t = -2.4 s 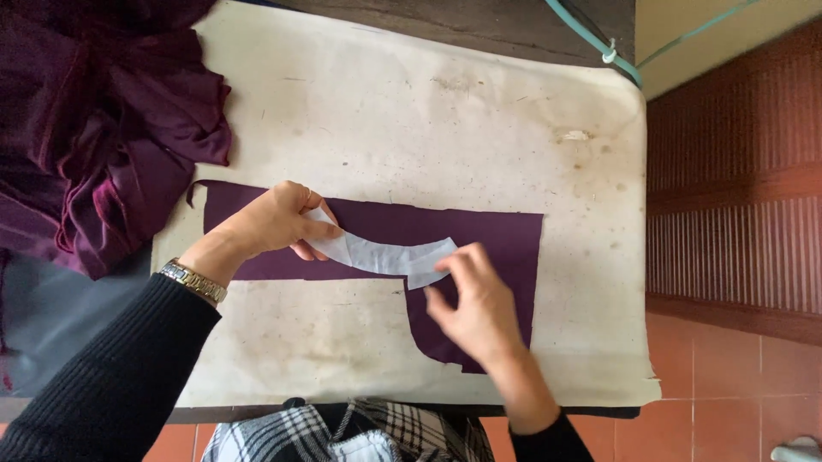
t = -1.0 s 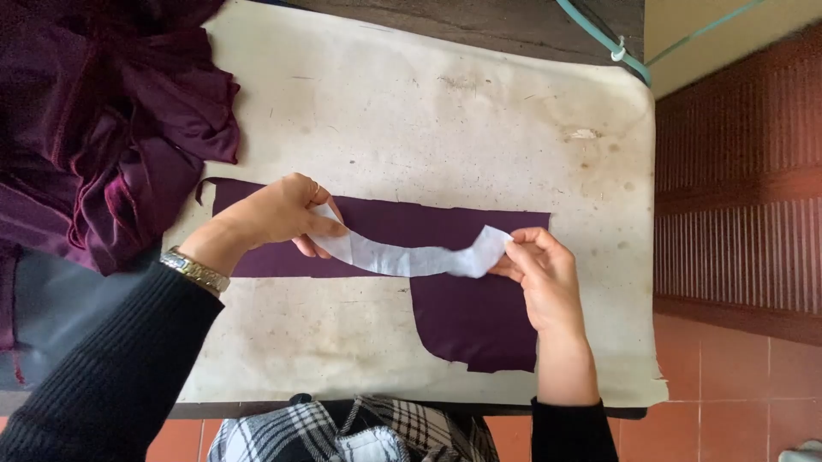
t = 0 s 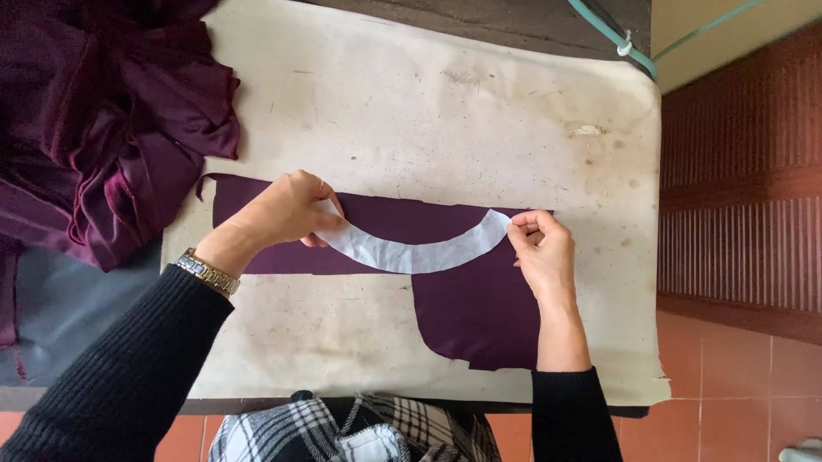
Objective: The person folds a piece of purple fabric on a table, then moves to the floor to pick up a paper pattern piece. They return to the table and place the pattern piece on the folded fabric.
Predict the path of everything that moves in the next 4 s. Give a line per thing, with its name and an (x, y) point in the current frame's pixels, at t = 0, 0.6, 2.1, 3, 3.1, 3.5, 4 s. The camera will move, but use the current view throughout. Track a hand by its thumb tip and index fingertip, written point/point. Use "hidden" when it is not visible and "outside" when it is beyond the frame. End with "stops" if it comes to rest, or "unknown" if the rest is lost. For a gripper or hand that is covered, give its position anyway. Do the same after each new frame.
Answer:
right hand: (512, 230)/(512, 226) (515, 231)/(514, 227) (359, 233)/(354, 221) (355, 233)/(353, 230) (357, 231)/(351, 225) (499, 193)/(494, 186) (514, 224)/(519, 223)

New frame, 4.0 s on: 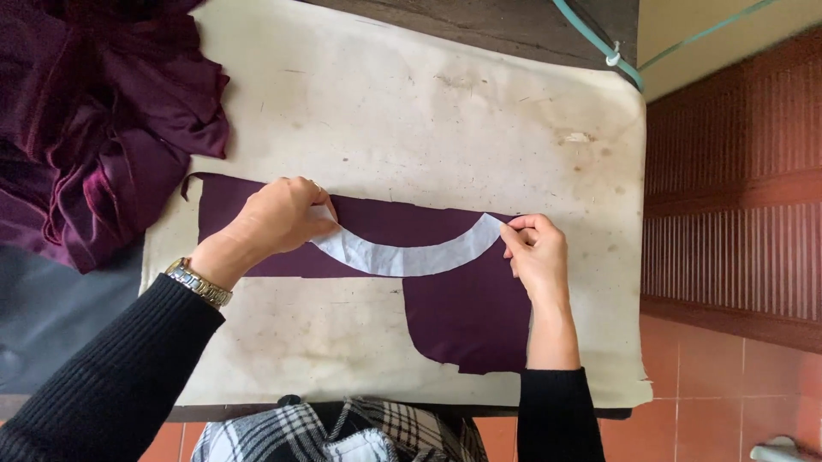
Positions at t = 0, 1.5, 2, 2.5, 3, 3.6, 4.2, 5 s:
left hand: (331, 231)/(330, 220) (334, 227)/(332, 211) (334, 228)/(330, 211) (321, 218)/(318, 190) (333, 273)/(337, 239) (336, 276)/(338, 240) (341, 279)/(343, 240) (347, 285)/(358, 257)
right hand: (505, 229)/(510, 227) (392, 285)/(374, 273) (354, 283)/(340, 257) (356, 279)/(340, 256) (352, 276)/(337, 250) (397, 265)/(381, 245) (454, 280)/(438, 265) (515, 238)/(513, 235)

